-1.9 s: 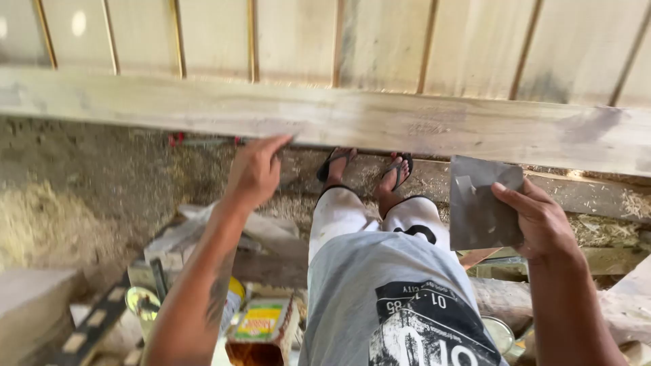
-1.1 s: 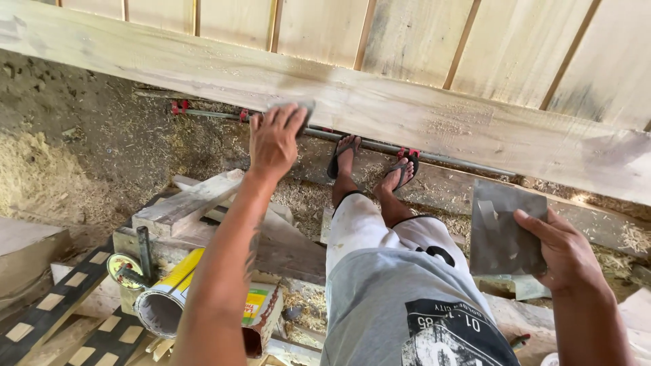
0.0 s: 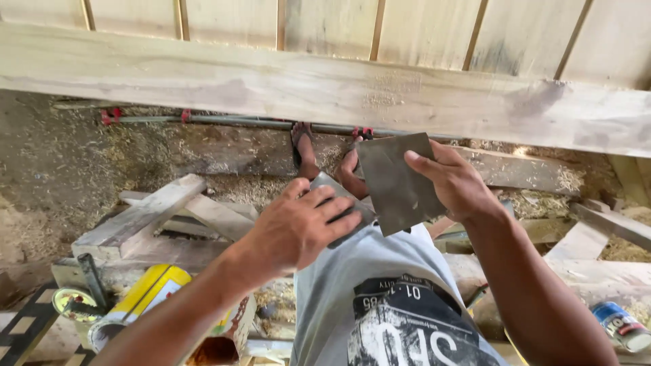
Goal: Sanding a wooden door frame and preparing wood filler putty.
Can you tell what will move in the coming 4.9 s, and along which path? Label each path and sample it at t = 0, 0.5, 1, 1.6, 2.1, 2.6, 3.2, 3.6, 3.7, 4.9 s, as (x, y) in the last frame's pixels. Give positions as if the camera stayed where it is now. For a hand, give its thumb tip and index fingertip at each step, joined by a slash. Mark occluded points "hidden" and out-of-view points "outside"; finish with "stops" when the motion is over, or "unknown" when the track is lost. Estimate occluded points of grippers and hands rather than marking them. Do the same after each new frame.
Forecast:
large metal putty scraper plate: (401, 183) (393, 186) (378, 157) (395, 144) (422, 191) (413, 174) (453, 145) (463, 165) (463, 167) (450, 169)
small dark metal putty scraper: (339, 206) (319, 164) (348, 186) (374, 211) (411, 192) (320, 183) (233, 149) (194, 97) (192, 98) (182, 122)
left hand: (337, 223)/(357, 216) (306, 167)/(316, 146) (334, 189)/(341, 165) (360, 213)/(371, 191) (403, 222)/(433, 212) (341, 205)/(341, 194) (221, 171)/(237, 143) (184, 108)/(189, 90) (192, 112)/(194, 91) (180, 133)/(179, 110)
right hand: (411, 154)/(400, 154) (395, 156)/(385, 158) (396, 133)/(404, 130) (421, 117)/(412, 120) (436, 174)/(414, 170) (433, 143)/(413, 148) (461, 127)/(457, 111) (471, 146)/(468, 140) (472, 149)/(468, 141) (458, 150)/(453, 148)

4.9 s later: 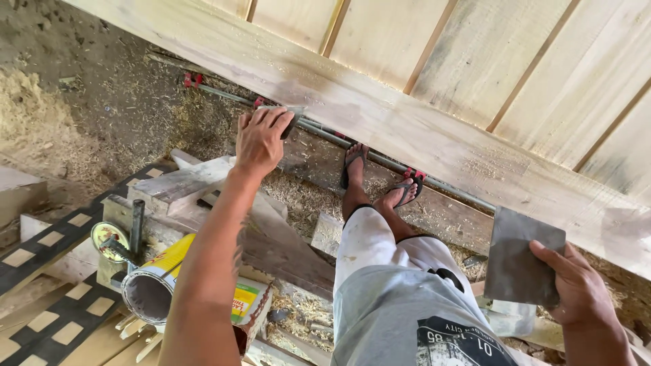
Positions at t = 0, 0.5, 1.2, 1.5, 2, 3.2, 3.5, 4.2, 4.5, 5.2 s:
large metal putty scraper plate: (524, 257) (518, 257) (471, 232) (444, 220) (389, 201) (352, 197) (352, 201) (316, 179) (306, 167) (361, 185)
small dark metal putty scraper: (284, 120) (291, 114) (411, 208) (400, 224) (320, 181) (244, 105) (259, 112) (229, 142) (233, 139) (157, 53)
left hand: (278, 128)/(287, 109) (288, 122)/(297, 104) (415, 235)/(427, 213) (414, 251)/(420, 244) (309, 207)/(334, 195) (241, 120)/(261, 101) (261, 129)/(275, 110) (233, 172)/(236, 152) (222, 167)/(241, 154) (157, 67)/(168, 45)
right hand: (541, 244)/(533, 238) (534, 243)/(525, 237) (490, 214)/(475, 207) (457, 203)/(443, 191) (391, 182)/(386, 171) (361, 180)/(363, 178) (360, 185)/(364, 182) (321, 158)/(321, 153) (301, 149)/(309, 145) (367, 169)/(372, 159)

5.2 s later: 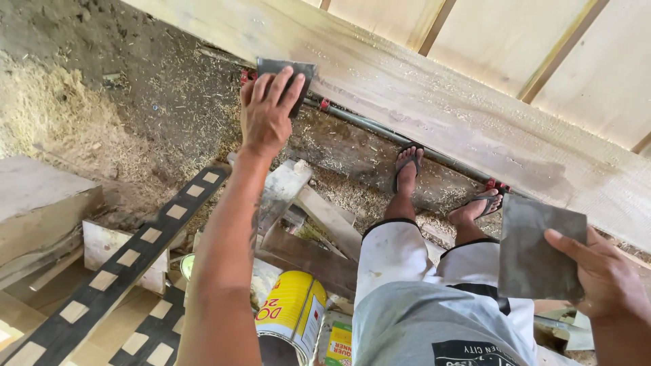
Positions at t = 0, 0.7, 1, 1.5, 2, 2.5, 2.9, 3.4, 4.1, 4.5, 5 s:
large metal putty scraper plate: (541, 249) (536, 252) (535, 253) (536, 255) (579, 273) (601, 291) outside outside (581, 321) (500, 324) (485, 289)
small dark metal putty scraper: (284, 85) (299, 81) (353, 116) (522, 255) (390, 119) (453, 144) (547, 191) outside (439, 305) (384, 292) outside
left hand: (280, 100)/(300, 76) (304, 93)/(298, 71) (354, 139)/(349, 105) (506, 281)/(550, 279) (384, 140)/(389, 103) (458, 160)/(450, 129) (571, 212)/(563, 172) outside (408, 299)/(428, 276) (362, 283)/(382, 259) outside
right hand: (557, 235)/(552, 217) (551, 239)/(543, 225) (551, 239)/(542, 226) (559, 239)/(541, 220) (608, 264)/(595, 252) (629, 284)/(618, 269) outside outside (610, 309)/(563, 271) (509, 306)/(481, 265) (508, 259)/(485, 243)

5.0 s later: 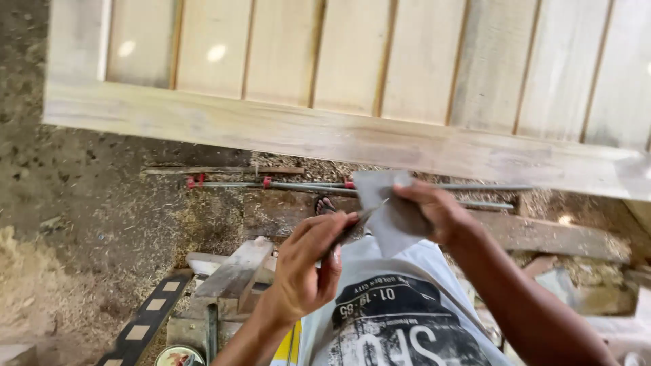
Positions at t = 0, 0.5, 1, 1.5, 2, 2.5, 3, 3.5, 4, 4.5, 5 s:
large metal putty scraper plate: (393, 211) (435, 193) (491, 173) (514, 174) (488, 269) (509, 251) (517, 251) (518, 250) (522, 248) (523, 246) (572, 166)
small dark metal putty scraper: (349, 230) (381, 189) (457, 150) (490, 121) (486, 44) (475, 71) (487, 77) (486, 78) (484, 108) (487, 112) (615, 156)
left hand: (337, 241)/(343, 214) (386, 211)/(397, 196) (446, 167)/(474, 149) (473, 131)/(493, 121) (477, 43)/(485, 44) (465, 71)/(479, 61) (478, 80)/(491, 72) (480, 85)/(491, 76) (481, 118)/(495, 110) (482, 114)/(494, 111) (600, 174)/(640, 169)
right hand: (393, 185)/(380, 184) (448, 161)/(426, 157) (500, 150)/(481, 151) (533, 162)/(519, 158) (510, 264)/(498, 263) (529, 243)/(515, 243) (535, 244)/(521, 245) (535, 242)/(523, 243) (539, 241)/(525, 240) (541, 240)/(529, 237) (592, 165)/(571, 155)

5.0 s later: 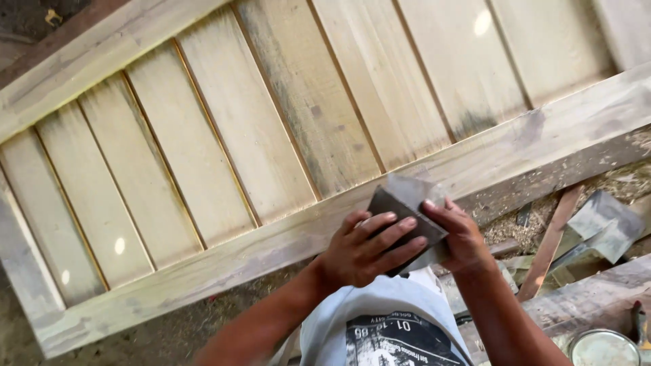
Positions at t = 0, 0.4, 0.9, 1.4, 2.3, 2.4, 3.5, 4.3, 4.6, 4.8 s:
large metal putty scraper plate: (419, 208) (419, 233) (380, 258) (355, 258) (375, 270) (376, 265) (484, 232) (446, 213) (395, 206) (355, 236)
small dark metal putty scraper: (403, 231) (327, 217) (294, 245) (292, 339) (295, 298) (306, 282) (325, 173) (340, 184) (376, 228) (315, 260)
left hand: (400, 253)/(423, 240) (317, 235)/(326, 216) (277, 255)/(281, 230) (282, 349)/(279, 319) (293, 314)/(303, 294) (308, 301)/(319, 278) (330, 179)/(331, 163) (332, 190)/(341, 171) (374, 248)/(388, 218) (323, 270)/(332, 256)
right hand: (432, 204)/(419, 193) (433, 207)/(418, 192) (373, 234)/(359, 217) (352, 238)/(353, 225) (378, 243)/(370, 235) (378, 242)/(370, 234) (498, 214)/(494, 215) (456, 188)/(458, 188) (400, 182)/(390, 180) (359, 204)/(348, 200)

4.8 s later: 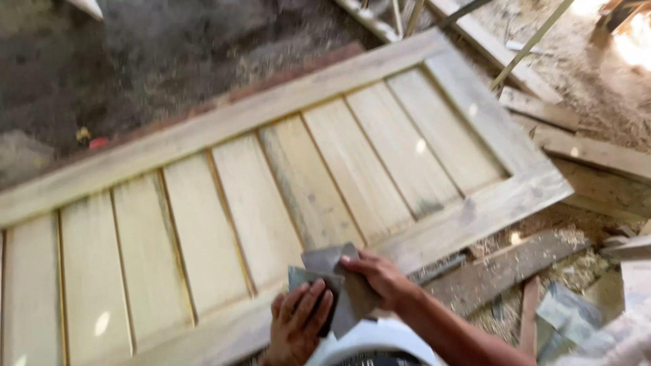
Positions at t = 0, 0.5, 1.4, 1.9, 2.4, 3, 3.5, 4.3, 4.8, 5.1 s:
large metal putty scraper plate: (344, 283) (330, 346) (386, 311) (370, 265) (376, 280) (363, 302) (301, 349) (439, 313) outside outside
small dark metal putty scraper: (313, 297) (228, 336) (303, 332) (374, 320) (366, 297) (312, 352) outside (241, 299) (291, 172) (291, 168)
left hand: (319, 310)/(328, 290) (210, 347)/(218, 321) (290, 336)/(294, 321) (361, 323)/(359, 310) (378, 333)/(385, 302) outside/(320, 352) outside (234, 311)/(240, 288) (288, 178)/(293, 171) (288, 171)/(292, 166)
right hand: (346, 253)/(338, 254) (322, 317)/(318, 315) (372, 289)/(360, 286) (368, 252)/(357, 252) (372, 254)/(355, 261) (357, 274)/(348, 272) (290, 330)/(287, 325) (436, 292)/(446, 284) (526, 365)/outside (517, 365)/outside

